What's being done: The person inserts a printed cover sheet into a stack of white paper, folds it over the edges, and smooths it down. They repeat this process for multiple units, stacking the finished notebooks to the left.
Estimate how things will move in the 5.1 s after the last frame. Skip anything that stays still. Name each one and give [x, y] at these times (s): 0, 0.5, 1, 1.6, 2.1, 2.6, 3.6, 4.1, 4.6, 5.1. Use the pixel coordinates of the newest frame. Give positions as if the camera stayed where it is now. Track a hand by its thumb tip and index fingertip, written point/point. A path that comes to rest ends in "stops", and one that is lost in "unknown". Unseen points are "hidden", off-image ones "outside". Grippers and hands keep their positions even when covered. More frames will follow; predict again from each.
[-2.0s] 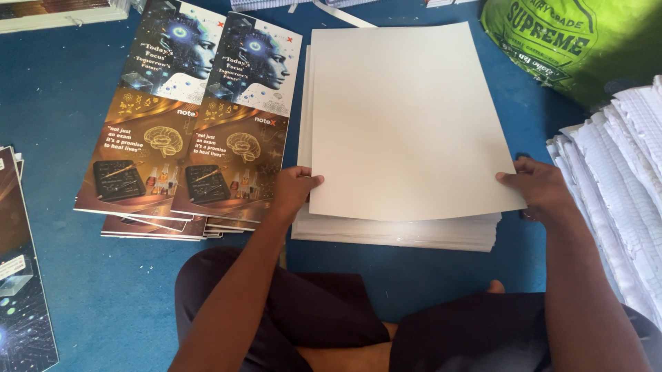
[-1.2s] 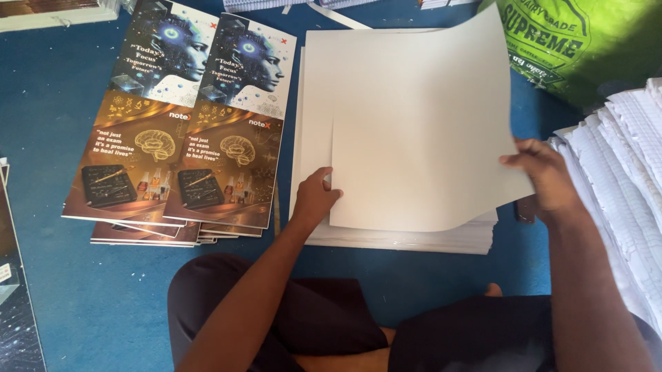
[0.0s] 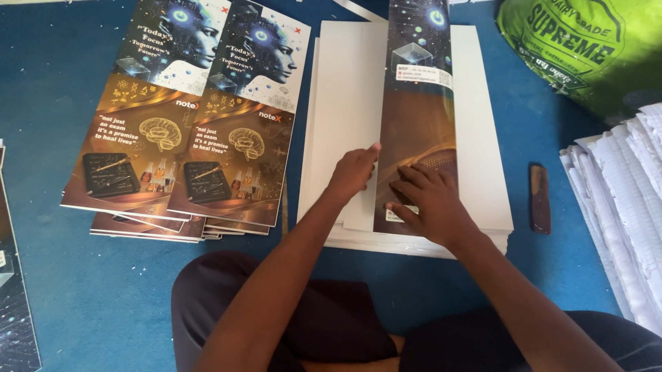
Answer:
printed cover sheet with white back: [417, 114] [406, 114] [407, 117] [405, 122] [406, 123] [401, 124] [398, 125] [397, 126] [397, 127] [401, 123]
left hand: [375, 150]/[373, 171] [375, 151]/[373, 164] [376, 158]/[359, 163] [375, 147]/[355, 136] [375, 151]/[354, 134] [357, 143]/[351, 134] [356, 143]/[350, 134] [354, 143]/[351, 135] [362, 141]/[362, 134] [389, 165]/[379, 134]
right hand: [389, 207]/[395, 186] [417, 138]/[433, 105] [417, 117]/[439, 88] [409, 120]/[433, 93] [420, 117]/[437, 92] [412, 120]/[430, 95] [409, 123]/[426, 97] [407, 124]/[424, 98] [406, 126]/[421, 101] [405, 126]/[421, 104]

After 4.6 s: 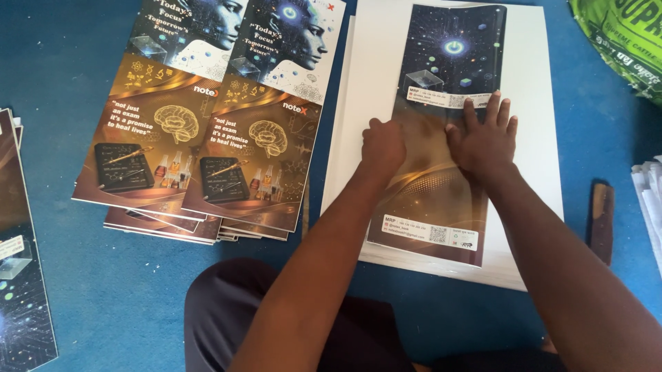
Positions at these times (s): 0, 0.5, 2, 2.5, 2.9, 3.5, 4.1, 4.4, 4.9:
brown wooden creasing tool: [601, 221] [601, 221] [596, 205] [504, 149] [495, 155] [501, 101] [508, 48] [507, 29] [506, 20]
left hand: [396, 141]/[396, 132] [425, 172]/[416, 135] [420, 175]/[426, 129] stops
right hand: [449, 127]/[469, 99] [448, 128]/[468, 102] [590, 213]/[607, 213] [510, 164]/[502, 133] [499, 172]/[496, 141] [505, 121]/[504, 89] [508, 71]/[513, 38] [512, 52]/[514, 24] [510, 41]/[514, 9]

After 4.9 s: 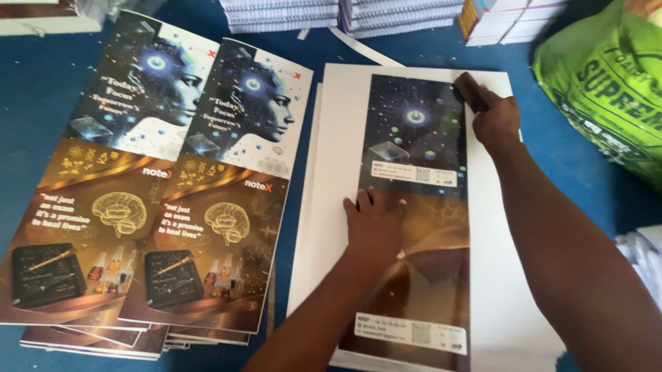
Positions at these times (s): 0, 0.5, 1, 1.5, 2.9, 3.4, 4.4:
brown wooden creasing tool: [475, 96] [472, 157] [473, 179] [477, 226] [495, 364] outside [600, 307]
left hand: [400, 251]/[402, 200] [400, 252]/[401, 199] [402, 241]/[401, 188] [403, 241]/[400, 186] [400, 240]/[399, 186] [401, 239]/[400, 187] [375, 256]/[370, 249]
right hand: [480, 110]/[481, 79] [478, 170]/[476, 138] [477, 187]/[473, 155] [481, 229]/[474, 196] [499, 356]/[486, 325] [503, 365]/[481, 334] [551, 288]/[562, 266]

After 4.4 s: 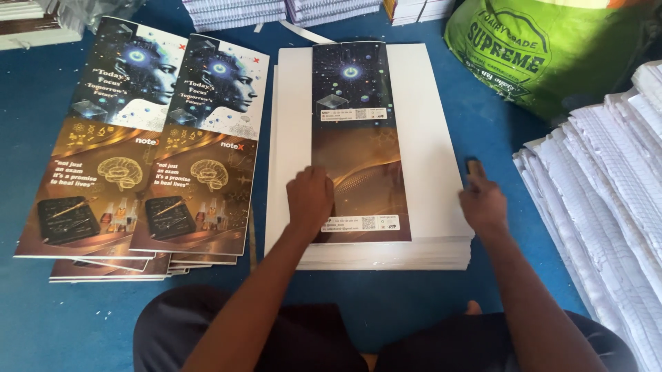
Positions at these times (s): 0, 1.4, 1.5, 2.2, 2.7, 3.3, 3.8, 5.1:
printed cover sheet with white back: [356, 134] [339, 118] [328, 112] [201, 135] [207, 142] stops
printed cover sheet with white back: [412, 136] [412, 136] [412, 136] [412, 136] [352, 147] stops
left hand: [327, 181]/[324, 178] [352, 161]/[344, 153] [334, 153]/[326, 143] [164, 165]/[168, 141] [176, 194]/[160, 173] [263, 195]/[252, 182] [276, 209]/[270, 198] [267, 198]/[271, 198]
right hand: [460, 188]/[467, 172] [385, 207]/[380, 181] [388, 206]/[389, 182] [438, 203]/[456, 184] [440, 205]/[466, 202] [454, 198]/[471, 191] [453, 200]/[472, 179] [464, 189]/[467, 180]

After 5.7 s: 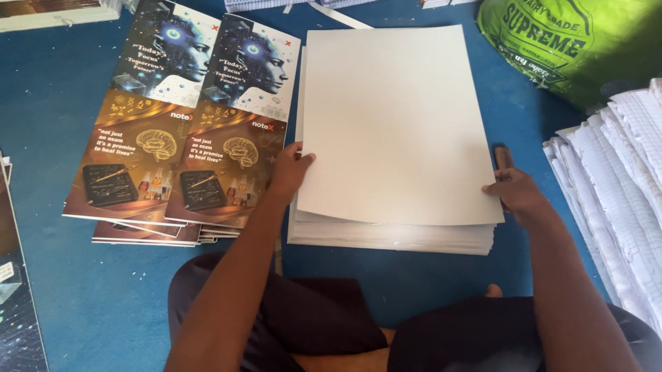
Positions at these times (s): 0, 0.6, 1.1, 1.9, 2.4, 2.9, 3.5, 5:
printed cover sheet with white back: [391, 124] [403, 122] [397, 127] [407, 126] [400, 133] [404, 131] [402, 130] [419, 133]
left hand: [314, 156]/[312, 150] [321, 170]/[317, 162] [317, 155]/[310, 148] [328, 175]/[321, 168] [317, 150]/[310, 142] [322, 119]/[310, 114] [325, 105]/[320, 99] [323, 143]/[323, 131]
right hand: [483, 187]/[494, 175] [487, 181]/[494, 174] [480, 185]/[489, 171] [493, 179]/[504, 172] [482, 188]/[489, 183] [484, 185]/[489, 156] [483, 181]/[486, 156] [507, 154]/[500, 148]

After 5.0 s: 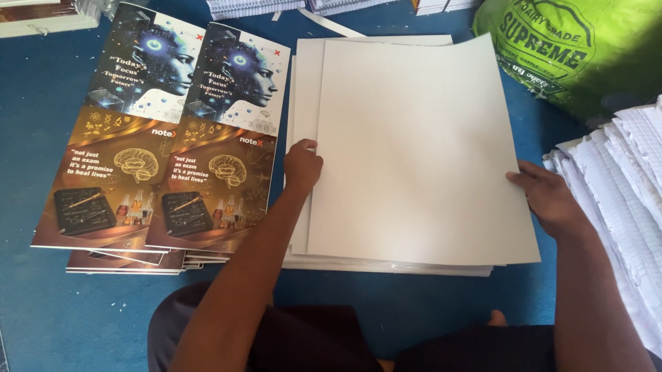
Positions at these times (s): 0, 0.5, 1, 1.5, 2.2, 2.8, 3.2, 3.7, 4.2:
printed cover sheet with white back: [416, 147] [423, 146] [396, 132] [384, 135] [380, 137] [378, 138] [378, 139] stops
left hand: [316, 158]/[315, 145] [323, 161]/[324, 146] [324, 165]/[326, 147] [341, 155]/[329, 148] [353, 166]/[334, 157] [347, 169]/[331, 160] [343, 169]/[332, 161] stops
right hand: [510, 172]/[501, 164] [446, 169]/[446, 146] [398, 181]/[399, 132] [377, 189]/[394, 132] [394, 146]/[410, 119] [390, 153]/[406, 123] [387, 155]/[404, 125] [384, 156]/[401, 125] [383, 158]/[399, 128]

